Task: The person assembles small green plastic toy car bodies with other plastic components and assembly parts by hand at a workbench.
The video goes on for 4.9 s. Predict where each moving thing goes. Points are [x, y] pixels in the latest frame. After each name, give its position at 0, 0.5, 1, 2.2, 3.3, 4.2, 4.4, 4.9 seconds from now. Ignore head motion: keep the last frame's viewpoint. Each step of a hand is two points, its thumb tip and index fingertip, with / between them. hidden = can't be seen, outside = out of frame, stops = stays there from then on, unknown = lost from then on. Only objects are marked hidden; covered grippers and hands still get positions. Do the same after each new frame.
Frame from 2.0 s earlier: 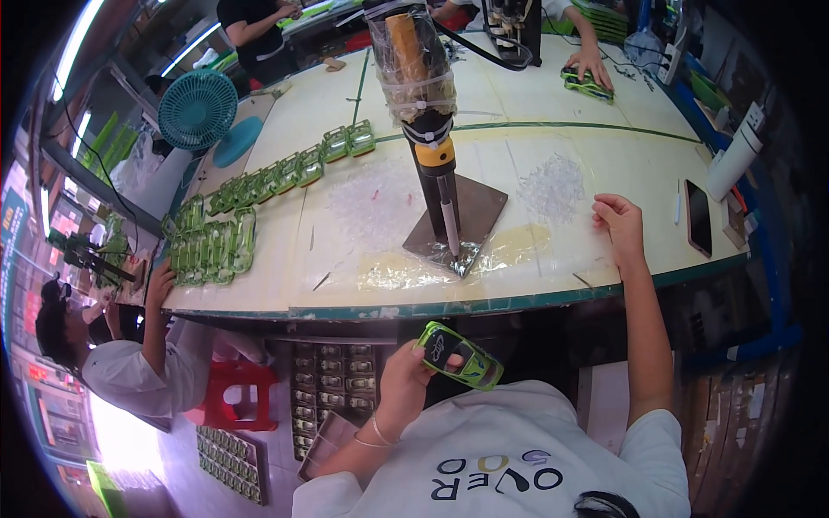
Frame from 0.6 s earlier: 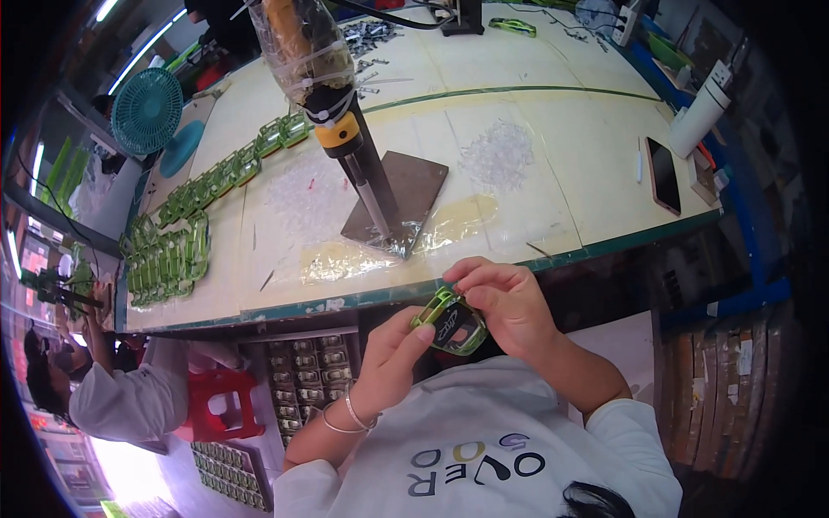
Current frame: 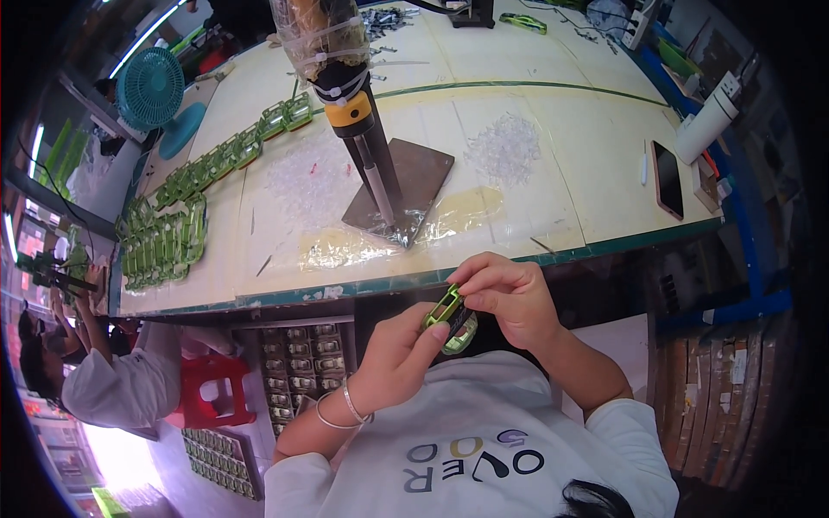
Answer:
green toy car body: [451, 320] [454, 322] [449, 327] [443, 320] [442, 276] [436, 275] [443, 270] [447, 262]
left hand: [441, 328]/[449, 319] [444, 328]/[450, 323] [440, 334]/[445, 326] [407, 358]/[415, 270] [419, 301]/[401, 230] [424, 314]/[384, 238] [427, 329]/[377, 244] [433, 348]/[376, 245]
right hand: [467, 305]/[462, 296] [472, 307]/[467, 298] [466, 315]/[460, 307] [459, 302]/[429, 262] [479, 231]/[405, 240] [451, 223]/[408, 224] [455, 219]/[407, 242] [458, 218]/[404, 239]

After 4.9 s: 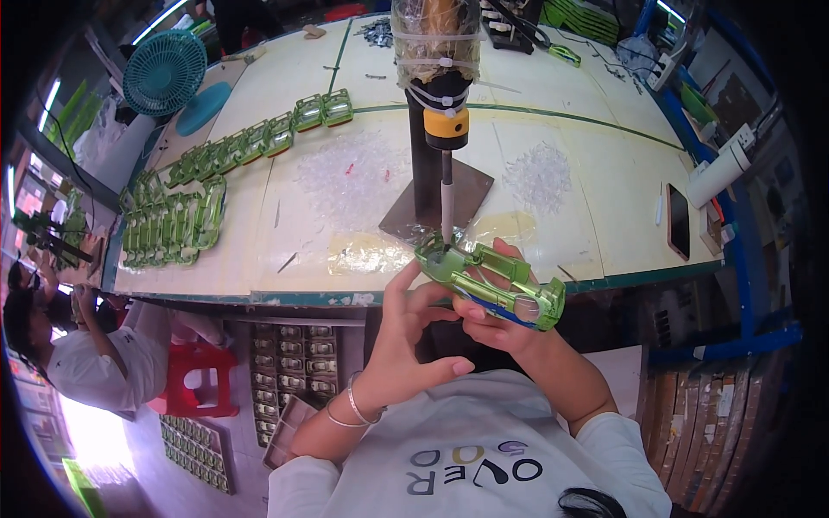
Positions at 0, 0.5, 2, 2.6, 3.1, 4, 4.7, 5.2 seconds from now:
green toy car body: [490, 282] [490, 281] [482, 296] [477, 300] [612, 187] [593, 98] stops
green toy car body: [212, 214] [212, 214] [212, 214] [212, 214] [212, 214] [215, 226] [394, 380] [434, 373]
left hand: [473, 364]/[420, 258] [471, 370]/[422, 258] [462, 320]/[447, 243] [460, 329]/[447, 250] [376, 328]/[381, 296] [236, 261]/[232, 258] [318, 258]/[314, 259] [316, 230]/[310, 232]
right hand: [498, 240]/[450, 255] [499, 239]/[448, 252] [510, 260]/[468, 245] [511, 263]/[468, 250] [622, 180]/[618, 165] [588, 183]/[593, 166] [407, 402]/[402, 342] [434, 395]/[444, 334]

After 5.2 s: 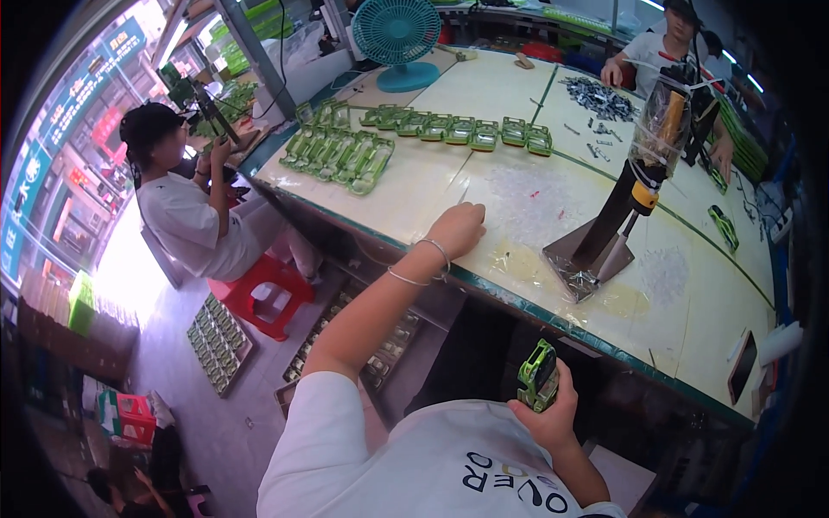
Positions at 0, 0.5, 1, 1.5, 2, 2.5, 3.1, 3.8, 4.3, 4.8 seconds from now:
green toy car body: [538, 376] [556, 383] [583, 359] [601, 352] [596, 359] [595, 364] [590, 391] [578, 389] [590, 376] [607, 366]
left hand: [482, 227]/[475, 226] [486, 227]/[480, 226] [541, 355]/[553, 334] [538, 367]/[558, 348] [527, 376]/[551, 354] [531, 357]/[544, 358] [529, 358]/[542, 372] [519, 357]/[532, 367] [539, 357]/[544, 367] [559, 370]/[559, 374]
right hand: [510, 404]/[547, 357] [527, 408]/[559, 367] [539, 391]/[578, 348] [545, 386]/[580, 345] [532, 397]/[559, 363] [541, 396]/[570, 361] [642, 294]/[645, 288] [653, 285]/[653, 277] [649, 336]/[647, 327] [589, 372]/[590, 361]

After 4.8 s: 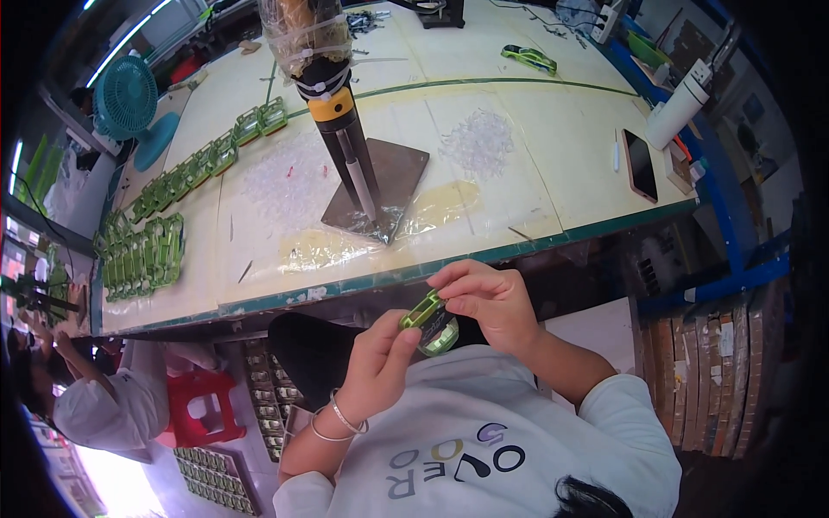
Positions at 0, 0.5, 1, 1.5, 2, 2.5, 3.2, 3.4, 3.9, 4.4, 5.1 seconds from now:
green toy car body: [431, 322] [433, 325] [433, 324] [430, 322] [429, 321] [432, 330] [436, 336] [437, 336] [423, 331] [423, 296] [413, 269]
left hand: [413, 329]/[422, 327] [424, 334]/[427, 326] [416, 330]/[422, 326] [407, 326]/[420, 316] [404, 325]/[420, 312] [402, 339]/[426, 327] [411, 347]/[427, 331] [410, 346]/[426, 329] [416, 359]/[399, 303] [413, 342]/[386, 254] [395, 301]/[374, 221]
right hand: [450, 306]/[441, 296] [456, 306]/[448, 299] [439, 338]/[441, 294] [422, 354]/[431, 287] [436, 346]/[427, 287] [444, 349]/[422, 299] [446, 349]/[426, 304] [444, 353]/[425, 310] [434, 360]/[408, 342] [439, 273]/[406, 242] [436, 231]/[386, 226]

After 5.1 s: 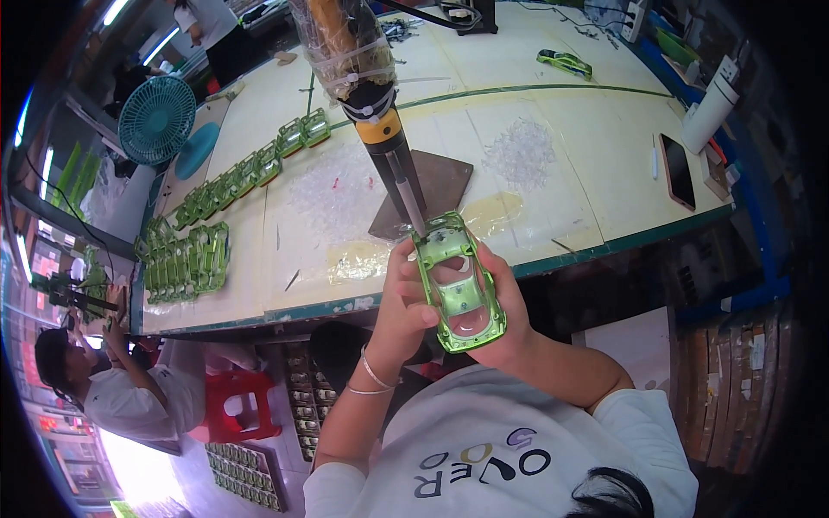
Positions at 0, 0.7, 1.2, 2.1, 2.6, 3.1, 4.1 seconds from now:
green toy car body: [459, 282] [461, 282] [459, 281] [464, 263] [465, 263] [547, 234] [561, 62]
left hand: [440, 315]/[420, 234] [428, 293]/[434, 233] [446, 315]/[413, 247] [471, 354]/[405, 256] [477, 358]/[409, 257] [382, 325]/[357, 284] [226, 281]/[222, 279]
right hand: [481, 245]/[432, 239] [493, 239]/[448, 234] [474, 238]/[437, 237] [490, 222]/[440, 249] [488, 223]/[444, 248] [571, 205]/[529, 213] [582, 129]/[588, 108]

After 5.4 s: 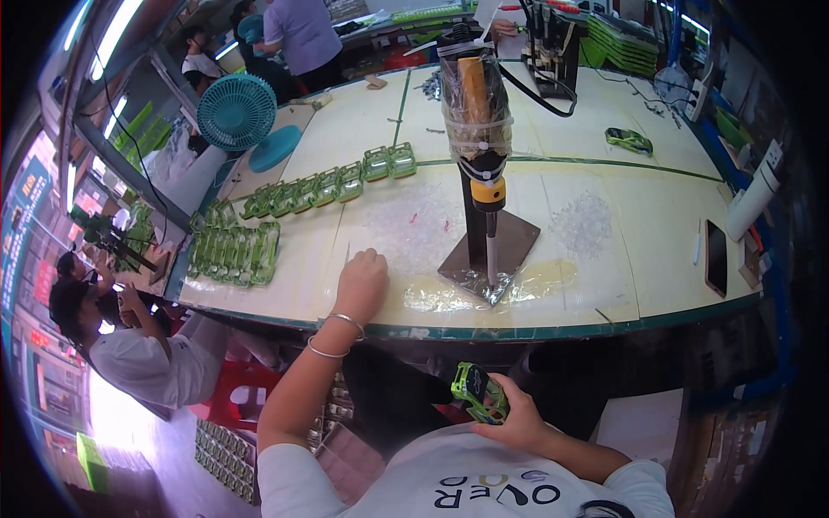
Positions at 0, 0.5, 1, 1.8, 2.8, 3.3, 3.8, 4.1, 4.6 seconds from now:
green toy car body: [481, 394] [491, 389] [496, 377] [513, 362] [519, 361] [529, 361] [524, 377] [509, 378] [485, 383]
left hand: [379, 274]/[380, 272] [362, 268]/[362, 263] [383, 303]/[383, 295] [472, 387]/[480, 359] [483, 386]/[495, 363] [470, 370]/[495, 362] [452, 365]/[480, 366] [450, 365]/[476, 368] [446, 368]/[472, 370]
right hand: [472, 428]/[486, 377] [478, 427]/[493, 377] [485, 418]/[499, 365] [500, 399]/[514, 343] [504, 398]/[519, 345] [505, 399]/[516, 351] [601, 258]/[604, 257] [600, 255]/[606, 260] [622, 268]/[626, 268]

